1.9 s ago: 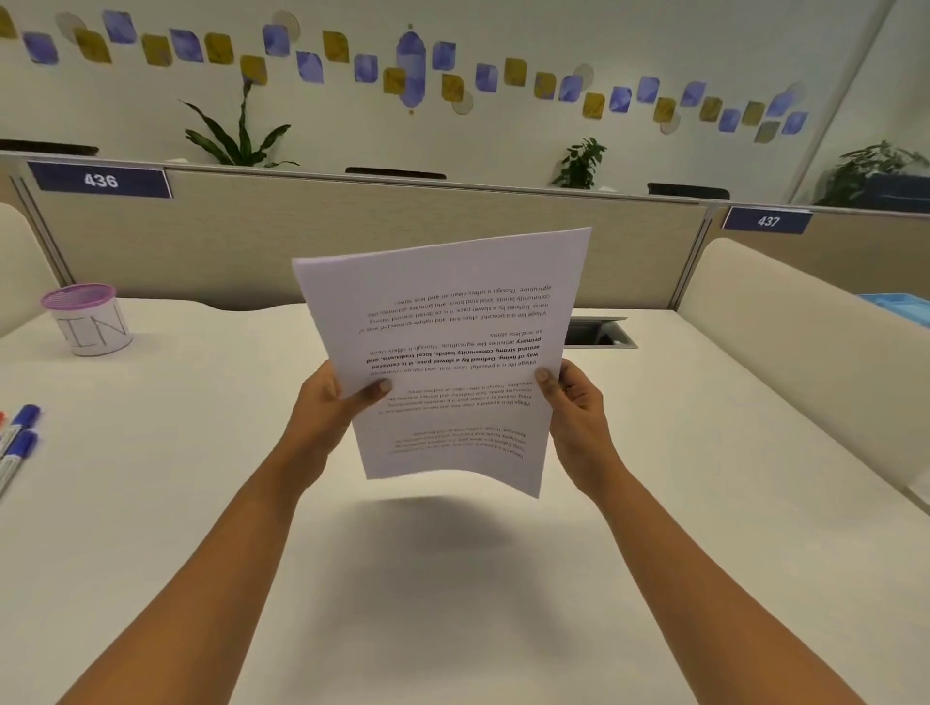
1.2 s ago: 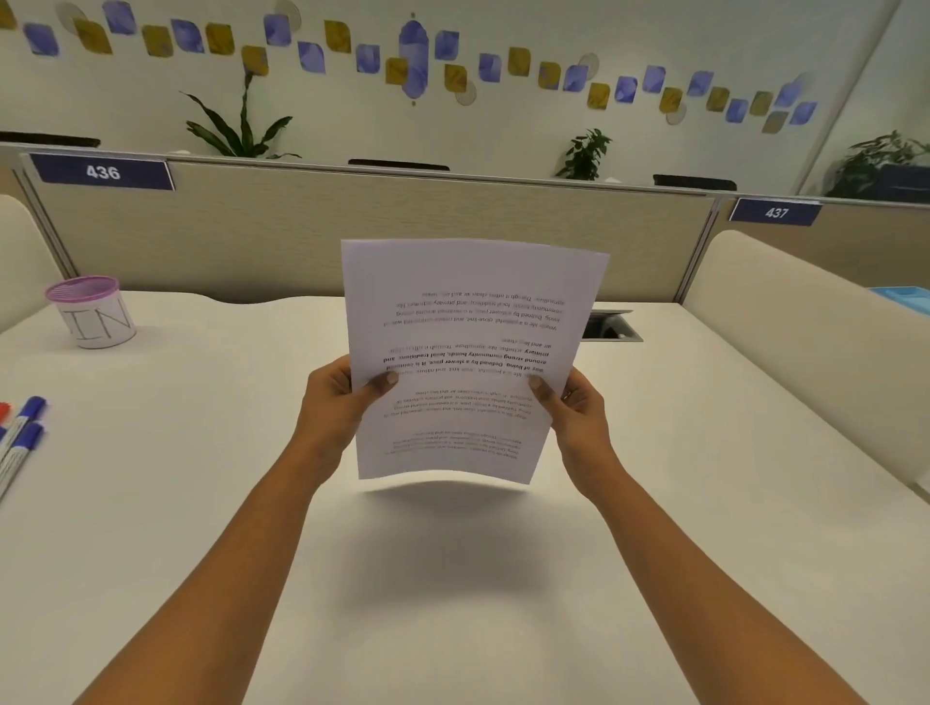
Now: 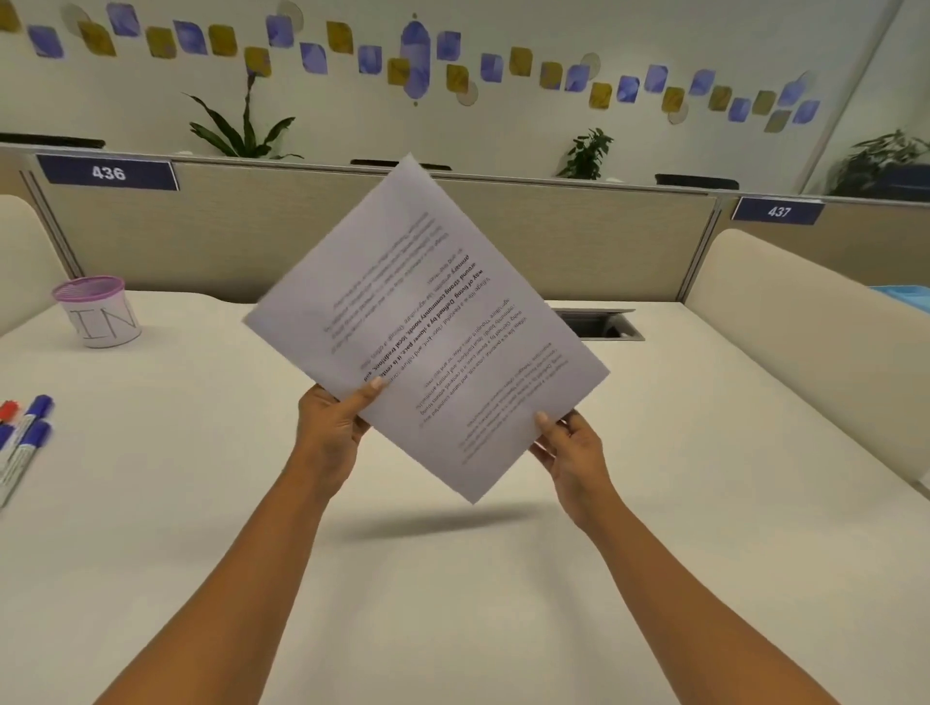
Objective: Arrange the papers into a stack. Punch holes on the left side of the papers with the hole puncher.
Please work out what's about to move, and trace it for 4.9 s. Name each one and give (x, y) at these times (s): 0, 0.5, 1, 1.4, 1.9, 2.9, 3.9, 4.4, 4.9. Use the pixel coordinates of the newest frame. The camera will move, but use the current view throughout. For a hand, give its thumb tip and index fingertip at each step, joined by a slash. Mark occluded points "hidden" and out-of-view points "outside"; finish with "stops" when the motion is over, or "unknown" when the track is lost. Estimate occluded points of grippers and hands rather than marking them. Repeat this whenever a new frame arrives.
stack of printed white papers: (427, 331) (464, 347) (446, 397) (457, 402) (477, 402) (557, 401) (564, 408) stops
left hand: (379, 382)/(375, 355) (354, 417)/(348, 392) (361, 429)/(354, 404) (375, 421)/(368, 397) (399, 412)/(395, 404) (495, 426)/(482, 399) (449, 387)/(447, 388) (445, 390)/(445, 392) (437, 391)/(439, 389)
right hand: (537, 414)/(535, 401) (582, 374)/(580, 375) (563, 408)/(560, 406) (561, 411)/(559, 395) (578, 467)/(589, 466) (606, 431)/(611, 406) (619, 437)/(617, 416) (612, 439)/(612, 417) (620, 433)/(619, 411)

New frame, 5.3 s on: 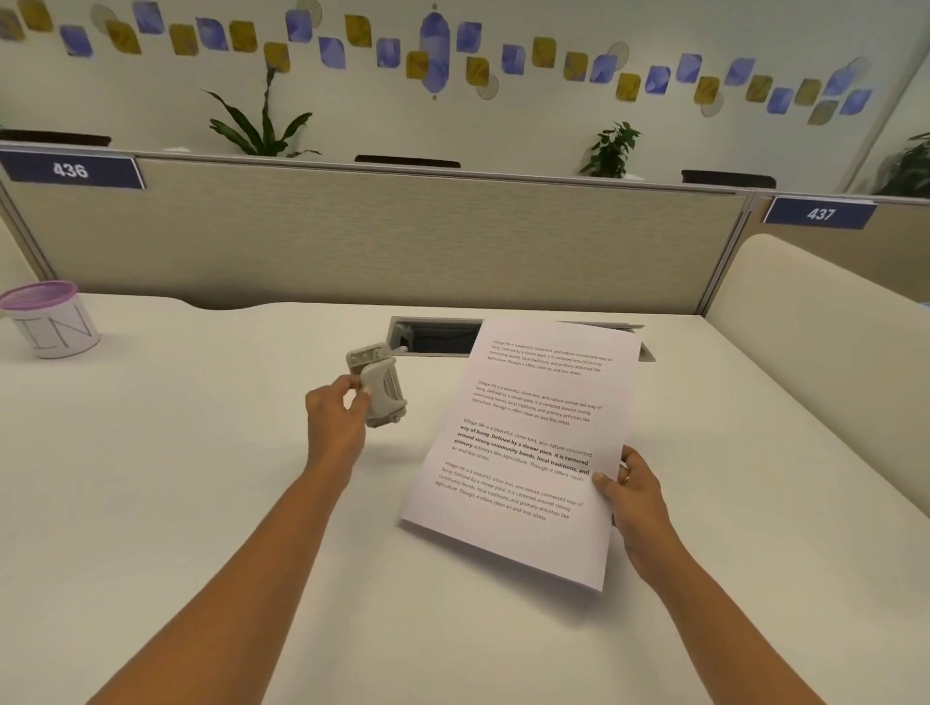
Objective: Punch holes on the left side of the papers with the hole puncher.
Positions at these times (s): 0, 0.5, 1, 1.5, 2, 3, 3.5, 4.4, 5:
stack of printed white papers: (529, 438) (476, 408) (424, 399) (404, 407) (382, 430) (390, 455) (400, 473) (406, 495) (406, 495)
gray metal hole puncher: (376, 385) (312, 416) (253, 434) (250, 423) (258, 421) (292, 445) (314, 461) (311, 468) (310, 469)
left hand: (358, 386)/(363, 380) (283, 410)/(293, 413) (221, 417)/(240, 409) (229, 411)/(242, 401) (239, 404)/(247, 401) (284, 419)/(281, 417) (314, 435)/(322, 440) (287, 437)/(278, 428) (293, 453)/(295, 444)
right hand: (593, 474)/(593, 445) (543, 455)/(542, 427) (497, 437)/(496, 410) (480, 429)/(479, 404) (465, 443)/(461, 417) (470, 467)/(460, 442) (475, 482)/(464, 459) (474, 480)/(481, 461) (481, 480)/(487, 459)

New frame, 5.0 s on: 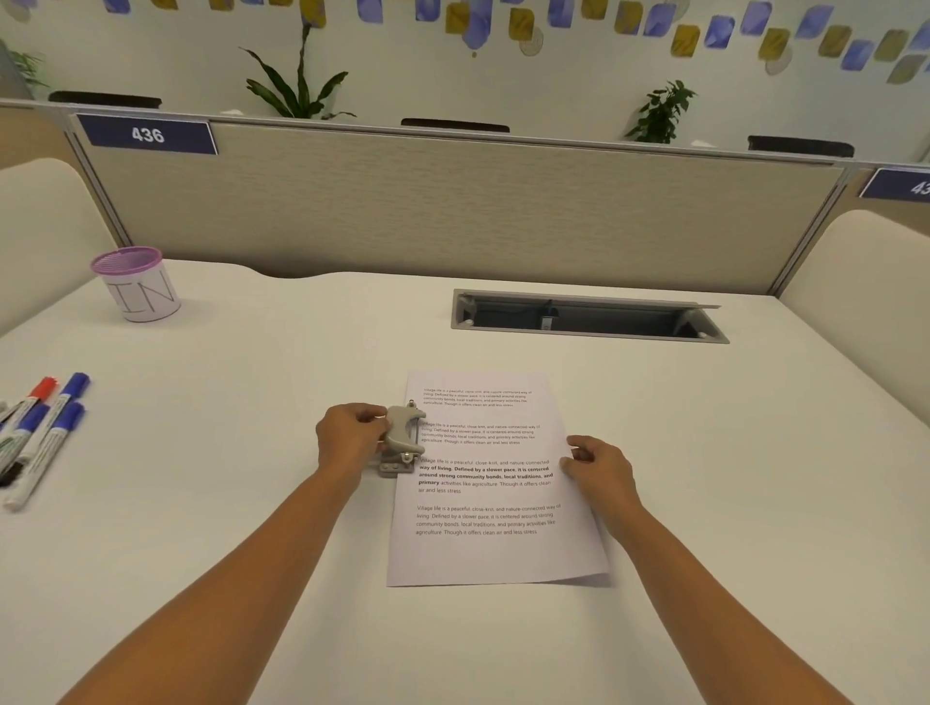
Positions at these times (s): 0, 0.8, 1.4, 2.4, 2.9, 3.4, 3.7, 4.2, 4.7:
left hand: (383, 423)/(383, 414) (383, 420)/(385, 417) (383, 420)/(385, 419) (430, 392)/(415, 380) (424, 392)/(418, 386) (419, 390)/(417, 386) (415, 388)/(409, 374) (416, 387)/(401, 358) (414, 387)/(401, 360)
right hand: (566, 458)/(568, 438) (469, 449)/(484, 415) stops

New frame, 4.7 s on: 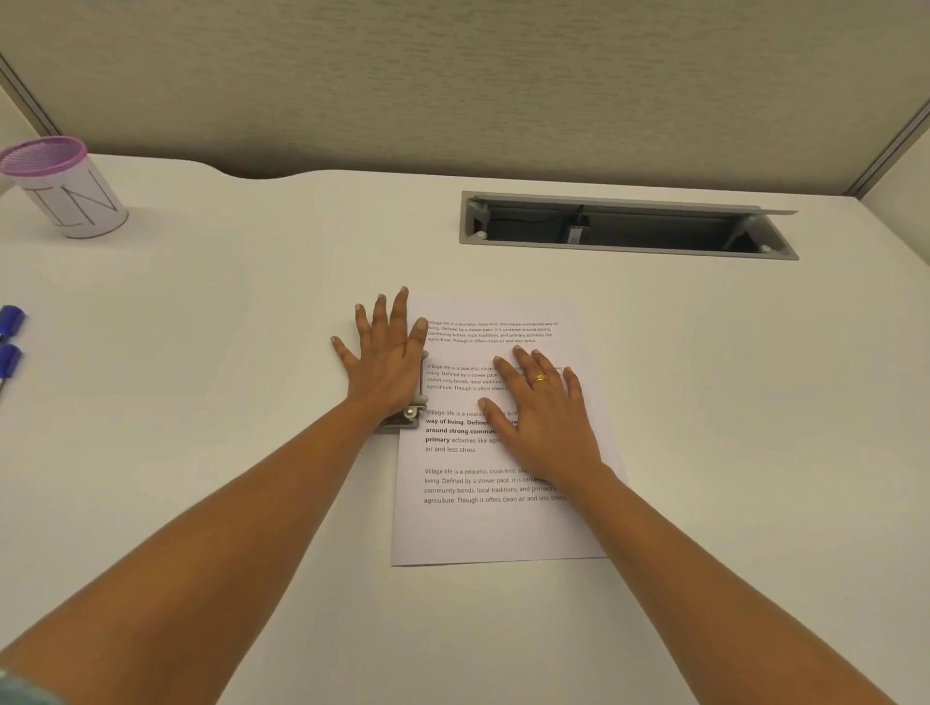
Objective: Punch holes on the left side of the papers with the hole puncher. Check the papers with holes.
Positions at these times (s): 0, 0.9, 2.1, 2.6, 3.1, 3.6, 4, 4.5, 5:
stack of printed white papers: (497, 422) (497, 423) (497, 420) (498, 421) (497, 420) (497, 422) (499, 420) (502, 415) (555, 356)
gray metal hole puncher: (408, 403) (405, 406) (402, 391) (396, 390) (355, 388) stops
left hand: (416, 322)/(400, 286) (442, 334)/(414, 305) (413, 339)/(391, 338) (396, 363)/(383, 355) (351, 355)/(332, 352) (472, 378)/(432, 355) (470, 359)/(419, 341) (444, 377)/(449, 359) (483, 342)/(485, 313)
right hand: (485, 398)/(498, 353) (486, 398)/(499, 355) (486, 397)/(499, 354) (485, 398)/(498, 355) (486, 398)/(499, 355) (486, 398)/(498, 354) (485, 398)/(498, 353) (493, 394)/(500, 361) (638, 363)/(631, 353)

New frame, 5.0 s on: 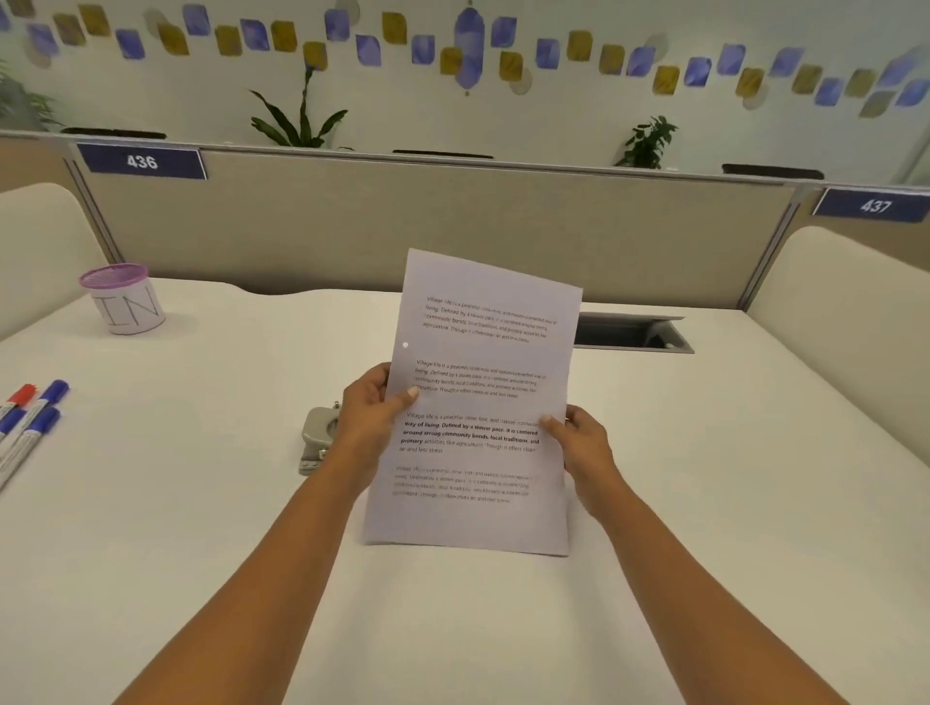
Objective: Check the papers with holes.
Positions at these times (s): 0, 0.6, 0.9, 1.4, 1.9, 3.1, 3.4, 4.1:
stack of printed white papers: (477, 406) (507, 366) (509, 370) (466, 306) (516, 352) (500, 396) (492, 381) (554, 320)
left hand: (418, 389)/(420, 369) (445, 385)/(443, 373) (451, 392)/(448, 380) (441, 361)/(434, 342) (402, 375)/(382, 352) (408, 384)/(405, 369) (411, 390)/(404, 370) (438, 390)/(432, 368)
right hand: (543, 414)/(542, 409) (580, 397)/(577, 394) (570, 419)/(572, 406) (550, 423)/(548, 416) (630, 383)/(624, 377) (635, 433)/(641, 434) (567, 437)/(556, 461) (614, 370)/(608, 350)

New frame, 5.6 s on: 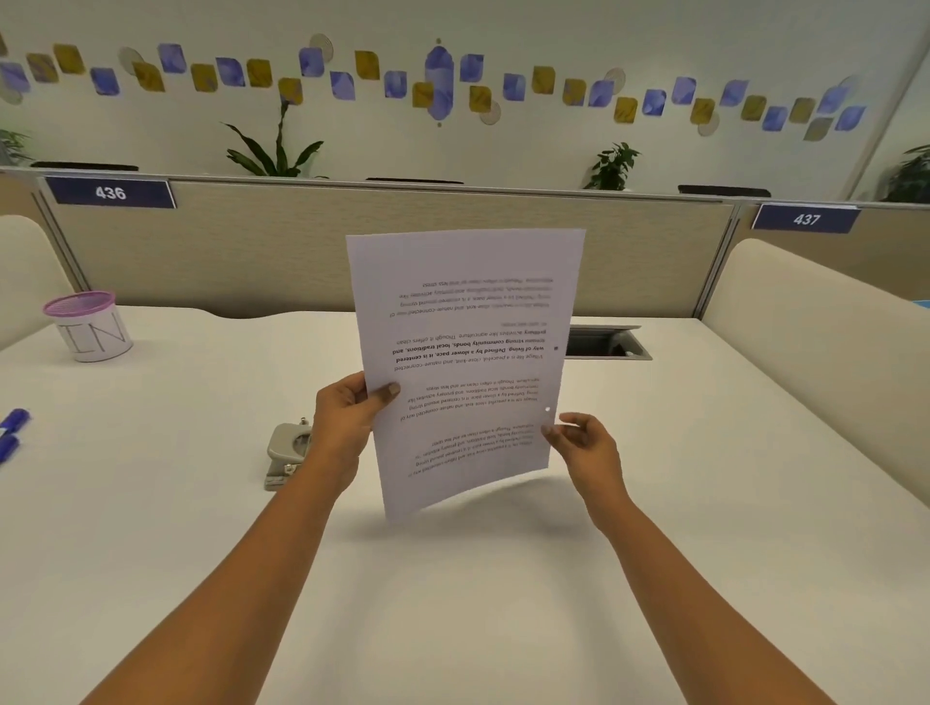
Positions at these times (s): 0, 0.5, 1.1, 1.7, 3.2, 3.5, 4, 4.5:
stack of printed white papers: (468, 363) (430, 335) (468, 370) (468, 405) (466, 403) (476, 399) (509, 410) (507, 419)
left hand: (398, 387)/(398, 364) (386, 386)/(382, 370) (361, 412)/(349, 388) (369, 421)/(361, 397) (396, 437)/(382, 418) (381, 424)/(375, 407) (438, 439)/(434, 415) (450, 444)/(443, 433)
right hand: (543, 420)/(558, 414) (510, 431)/(519, 425) (588, 382)/(586, 377) (577, 400)/(575, 392) (514, 453)/(522, 421) (557, 439)/(553, 408) (596, 426)/(588, 407) (589, 428)/(583, 412)

